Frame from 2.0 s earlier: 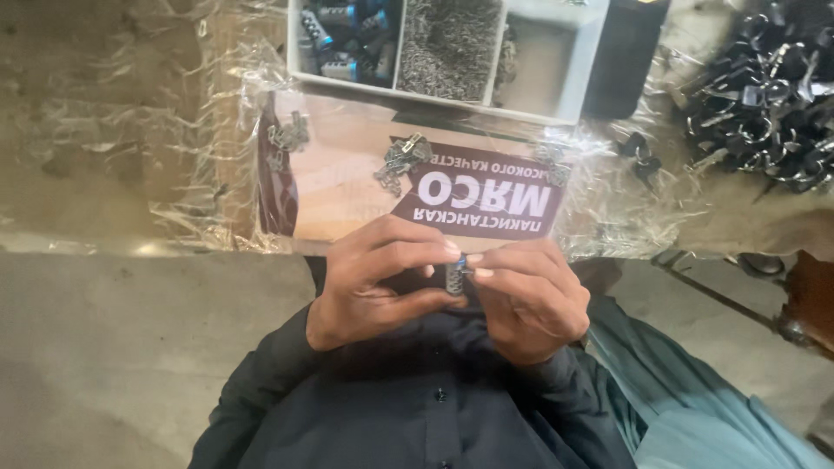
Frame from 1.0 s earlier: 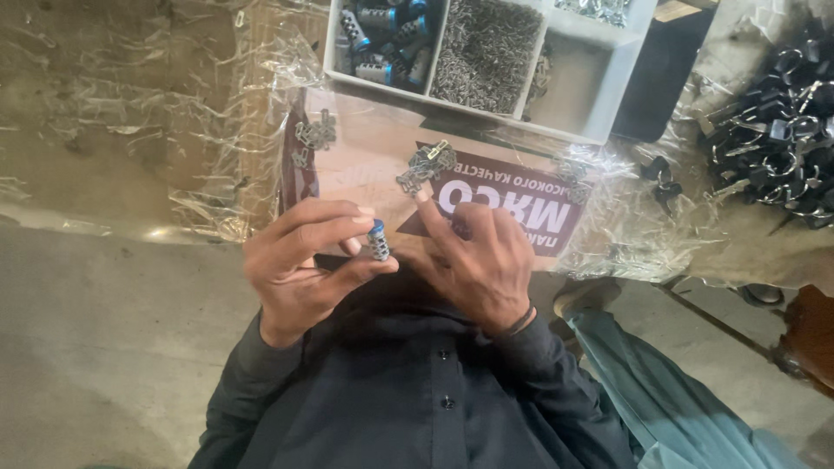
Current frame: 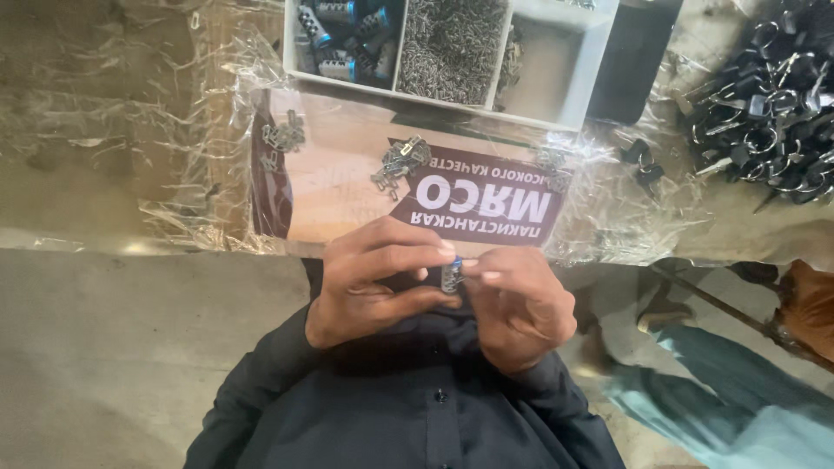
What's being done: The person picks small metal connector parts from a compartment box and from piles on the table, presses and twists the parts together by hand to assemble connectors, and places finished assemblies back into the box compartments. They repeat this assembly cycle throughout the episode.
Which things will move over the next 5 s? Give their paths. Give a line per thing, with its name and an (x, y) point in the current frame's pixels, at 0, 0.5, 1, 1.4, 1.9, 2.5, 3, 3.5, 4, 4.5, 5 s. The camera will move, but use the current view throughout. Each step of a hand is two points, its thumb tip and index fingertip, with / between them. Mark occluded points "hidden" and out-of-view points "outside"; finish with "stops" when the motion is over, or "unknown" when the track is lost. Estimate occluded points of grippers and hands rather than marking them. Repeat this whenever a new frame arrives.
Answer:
grey lock cylinder with blue cap: (451, 275) (457, 266) (458, 265) (468, 265) (473, 265) (476, 266) (466, 264) (469, 273) (470, 279) (358, 263) (272, 250)
left hand: (448, 297)/(446, 252) (446, 283)/(452, 252) (461, 288)/(454, 247) (469, 289)/(468, 244) (473, 289)/(472, 243) (474, 287)/(473, 247) (466, 287)/(461, 239) (462, 289)/(461, 248) (464, 295)/(466, 256) (372, 283)/(338, 244) (297, 270)/(245, 233)
right hand: (469, 273)/(495, 273) (470, 271)/(503, 259) (492, 221)/(541, 185) (477, 251)/(531, 205) (472, 244)/(519, 194) (481, 293)/(480, 278) (520, 264)/(521, 263) (478, 274)/(490, 273) (478, 292)/(488, 262) (385, 260)/(390, 231) (332, 240)/(323, 204)

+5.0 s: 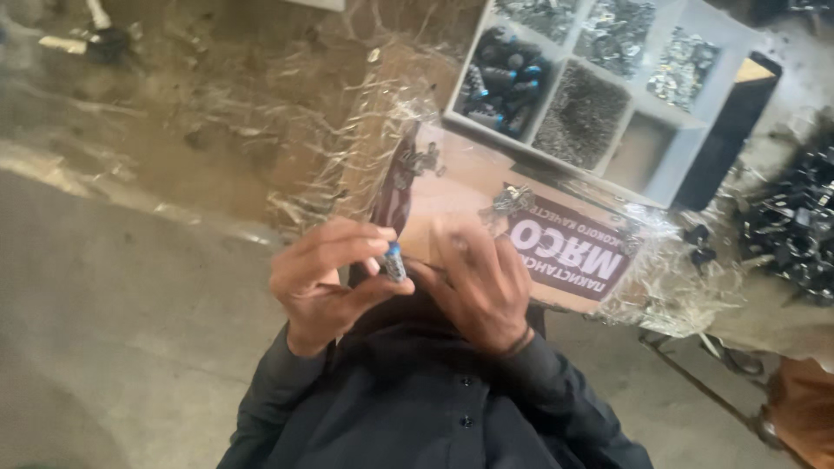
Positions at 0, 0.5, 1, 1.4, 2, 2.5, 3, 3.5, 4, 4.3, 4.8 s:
grey lock cylinder with blue cap: (395, 262) (475, 290) (481, 295) (458, 294) (428, 269) (477, 299) (493, 305) (496, 304) (494, 290) (462, 277) (473, 284)
left hand: (407, 284)/(380, 243) (477, 311)/(467, 267) (484, 309)/(479, 271) (466, 318)/(452, 271) (440, 291)/(416, 245) (476, 319)/(472, 273) (489, 327)/(492, 285) (490, 323)/(498, 285) (484, 314)/(485, 272) (461, 301)/(452, 258) (477, 307)/(471, 262)
right hand: (422, 263)/(431, 230) (511, 285)/(514, 277) (490, 302)/(493, 296) (458, 283)/(466, 258) (429, 256)/(441, 205) (493, 310)/(506, 307) (500, 307)/(514, 306) (506, 303)/(517, 304) (491, 281)/(502, 250) (469, 287)/(495, 246) (470, 286)/(481, 254)

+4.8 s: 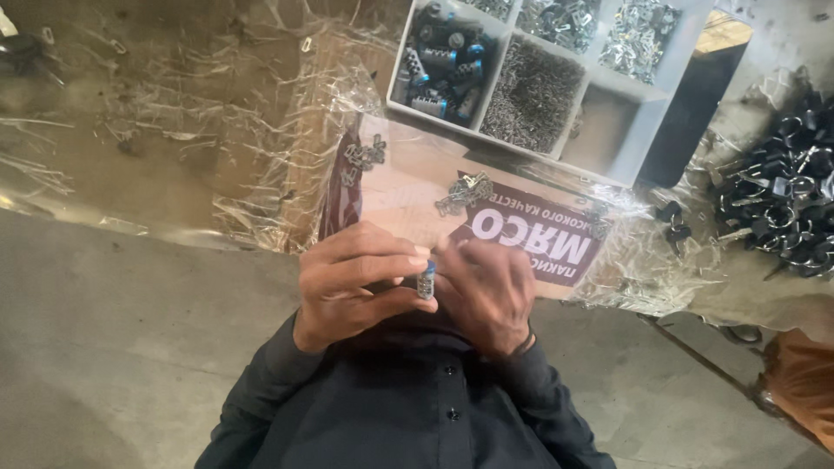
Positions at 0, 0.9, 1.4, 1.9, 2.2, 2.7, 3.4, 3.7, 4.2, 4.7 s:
grey lock cylinder with blue cap: (426, 280) (463, 294) (465, 274) (467, 254) (485, 268) (516, 284) (497, 290) hidden hidden hidden
black-headed keys on a ring: (674, 223) (674, 223) (674, 223) (674, 223) (678, 222) (573, 294) (539, 292) (685, 106) hidden hidden
left hand: (434, 302)/(420, 258) (466, 313)/(455, 274) (473, 303)/(494, 272) (449, 261)/(459, 244) (475, 271)/(484, 254) (504, 290)/(519, 271) (495, 305)/(508, 278) (434, 267)/(425, 248) (443, 245)/(435, 220) (489, 249)/(489, 218)
right hand: (438, 278)/(445, 245) (475, 303)/(481, 297) (498, 278)/(510, 260) (661, 258)/(688, 250) (658, 228)/(691, 213) (563, 298)/(577, 282) (521, 296)/(533, 275) (691, 127)/(682, 98) (776, 173)/outside outside

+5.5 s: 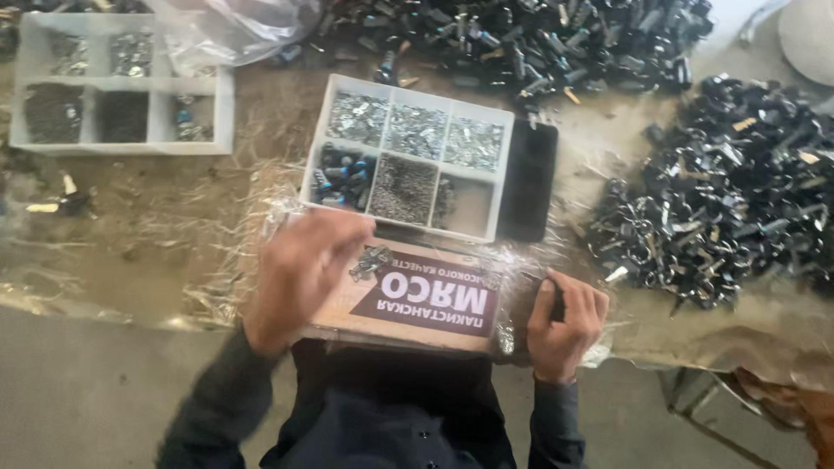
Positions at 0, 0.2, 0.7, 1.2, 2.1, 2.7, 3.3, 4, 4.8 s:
grey lock cylinder with blue cap: hidden hidden hidden (334, 194) (410, 237) (376, 185) (389, 195) (379, 184) (387, 191)
left hand: (359, 238)/(365, 222) (347, 174)/(351, 157) (348, 187)/(355, 163) (327, 213)/(334, 182) (390, 259)/(414, 212) (389, 202)/(379, 159) (388, 201)/(385, 164) (389, 200)/(380, 160) (386, 198)/(379, 160)
right hand: (549, 281)/(552, 272) (542, 276)/(553, 265) (536, 240)/(567, 218) (508, 195)/(571, 167) (410, 238)/(408, 210) (415, 173)/(420, 165) (405, 198)/(405, 188) (412, 187)/(419, 177) (401, 196)/(403, 187)

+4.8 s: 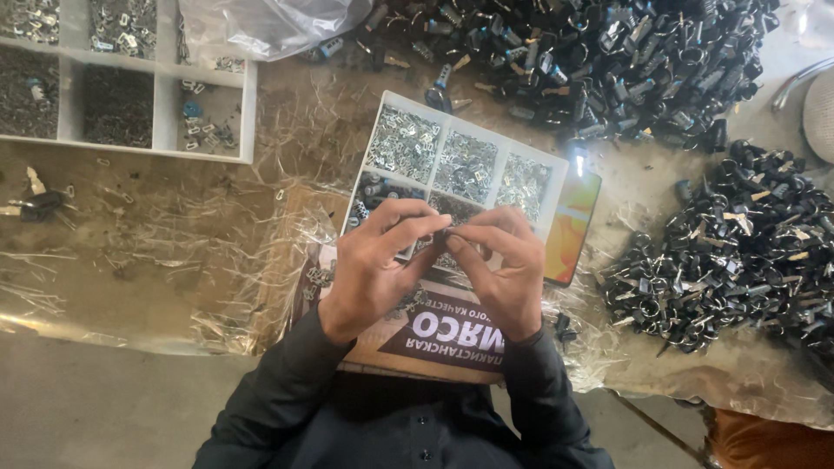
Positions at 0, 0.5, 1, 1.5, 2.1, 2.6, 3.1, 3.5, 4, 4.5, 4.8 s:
grey lock cylinder with blue cap: (440, 240) (444, 245) (439, 241) (444, 248) (443, 248) (449, 254) (445, 253) (445, 255) (448, 258) (440, 257) (436, 248)
left hand: (439, 247)/(445, 215) (440, 251)/(451, 224) (439, 255)/(441, 219) (443, 256)/(444, 226) (446, 263)/(447, 228) (447, 266)/(451, 232) (443, 260)/(450, 230) (443, 263)/(454, 231) (426, 267)/(455, 238) (440, 266)/(449, 236) (442, 264)/(441, 227)
right hand: (451, 242)/(455, 233) (454, 246)/(456, 236) (462, 243)/(458, 241) (459, 242)/(458, 238) (470, 242)/(464, 246) (461, 247)/(460, 243) (461, 257)/(462, 249) (458, 258)/(458, 248) (456, 260)/(454, 247) (463, 245)/(459, 243) (456, 255)/(453, 247)

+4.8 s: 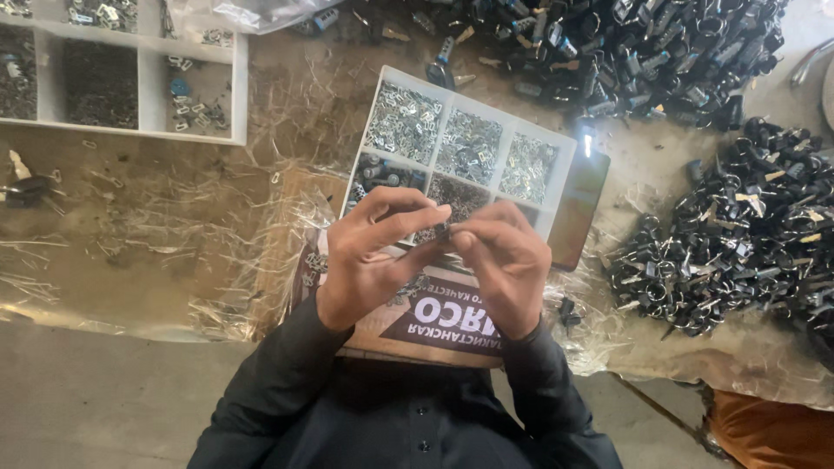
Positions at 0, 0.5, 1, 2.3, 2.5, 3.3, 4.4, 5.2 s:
left hand: (446, 247)/(444, 208) (442, 250)/(451, 214) (439, 230)/(442, 193) (429, 246)/(451, 208) (443, 237)/(444, 201) (440, 251)/(447, 207) (443, 238)/(440, 196) (441, 237)/(440, 196)
right hand: (460, 238)/(457, 229) (461, 224)/(467, 214) (462, 219)/(462, 211) (456, 234)/(456, 224) (462, 232)/(466, 220) (457, 231)/(472, 203) (465, 227)/(470, 221) (465, 210)/(472, 201)

